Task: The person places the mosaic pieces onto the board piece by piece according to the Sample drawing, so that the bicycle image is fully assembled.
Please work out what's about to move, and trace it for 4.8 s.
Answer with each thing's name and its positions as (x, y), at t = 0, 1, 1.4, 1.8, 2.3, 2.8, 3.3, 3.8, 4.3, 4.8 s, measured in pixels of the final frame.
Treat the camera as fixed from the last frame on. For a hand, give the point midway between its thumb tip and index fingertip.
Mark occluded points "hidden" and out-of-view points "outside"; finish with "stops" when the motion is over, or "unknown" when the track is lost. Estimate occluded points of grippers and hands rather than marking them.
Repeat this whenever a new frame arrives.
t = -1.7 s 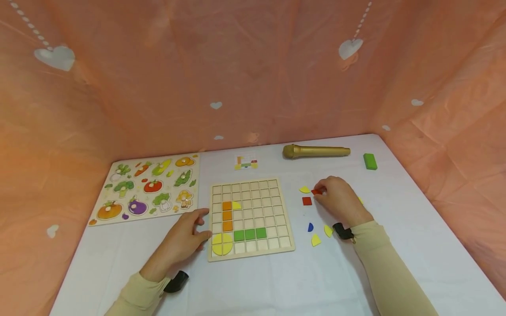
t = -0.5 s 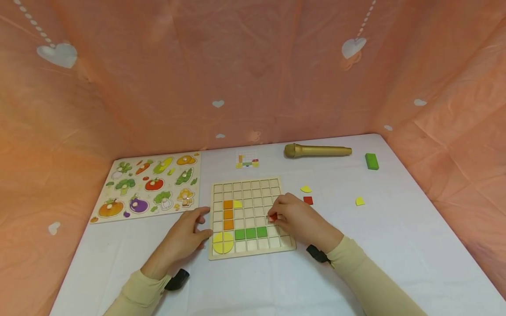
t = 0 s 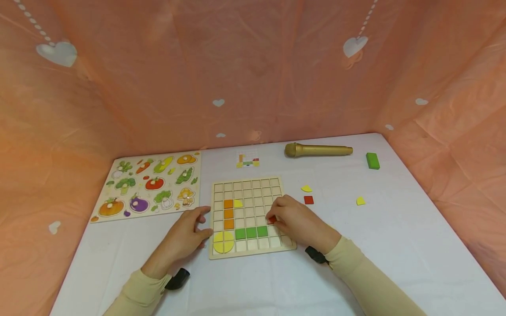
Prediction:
red square piece: (309, 200) (309, 200) (309, 200) (309, 200) (308, 200) (308, 199) (300, 204) (284, 215) stops
right hand: (268, 223) (269, 223) (275, 217) (301, 203) (305, 200) (304, 202) (297, 207) (281, 218) stops

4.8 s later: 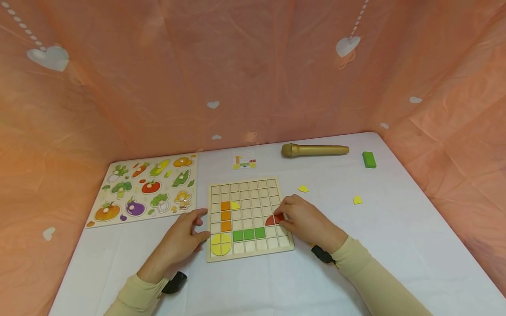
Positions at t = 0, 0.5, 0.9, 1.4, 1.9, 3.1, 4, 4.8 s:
yellow quarter-circle piece: (357, 200) (357, 200) (357, 200) (357, 200) (357, 200) (358, 200) (299, 210) (271, 231)
right hand: (276, 221) (275, 221) (275, 221) (275, 221) (287, 212) (355, 200) (299, 216) (268, 234)

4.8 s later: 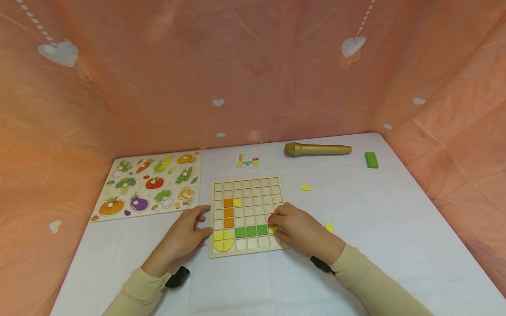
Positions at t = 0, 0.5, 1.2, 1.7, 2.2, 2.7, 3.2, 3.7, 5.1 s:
right hand: (270, 231) (270, 232) (289, 228) (326, 227) (328, 229) (327, 228) (320, 236) (313, 237) (306, 238)

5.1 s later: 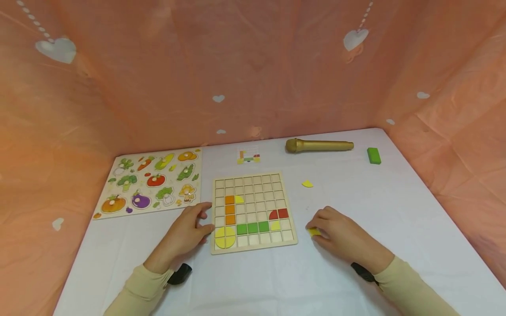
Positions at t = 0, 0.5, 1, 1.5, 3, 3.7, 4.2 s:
yellow quarter-circle piece: (314, 232) (291, 224) (285, 225) stops
yellow quarter-circle piece: (308, 184) (308, 184) (308, 184) (308, 184) (307, 184) (307, 187) (306, 195)
right hand: (308, 235) (286, 225) (281, 225) (281, 226) (305, 188) (306, 188) (305, 197)

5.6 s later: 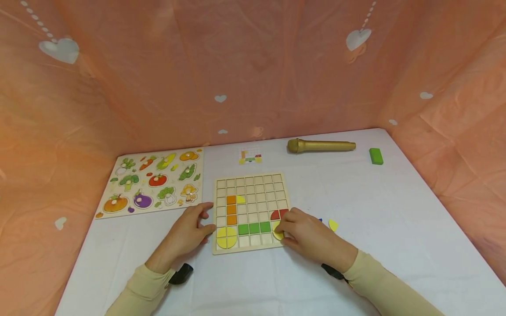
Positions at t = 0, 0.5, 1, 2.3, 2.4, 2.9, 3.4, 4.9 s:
yellow quarter-circle piece: (333, 225) (333, 225) (333, 225) (333, 225) (333, 224) (334, 219) (331, 214) (288, 234)
right hand: (277, 239) (276, 238) (276, 238) (337, 235) (334, 237) (335, 231) (329, 217) (285, 237)

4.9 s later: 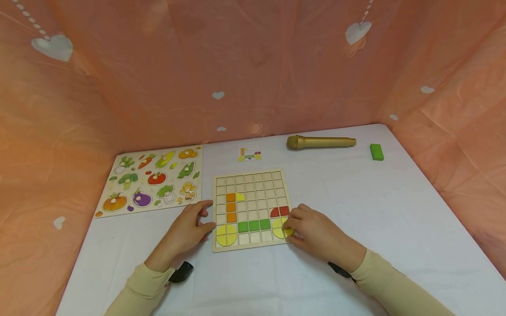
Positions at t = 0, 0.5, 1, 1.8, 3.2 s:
blue semicircle piece: hidden hidden hidden (318, 217) (285, 219)
right hand: (285, 234) (286, 233) (287, 234) (314, 221) (282, 222)

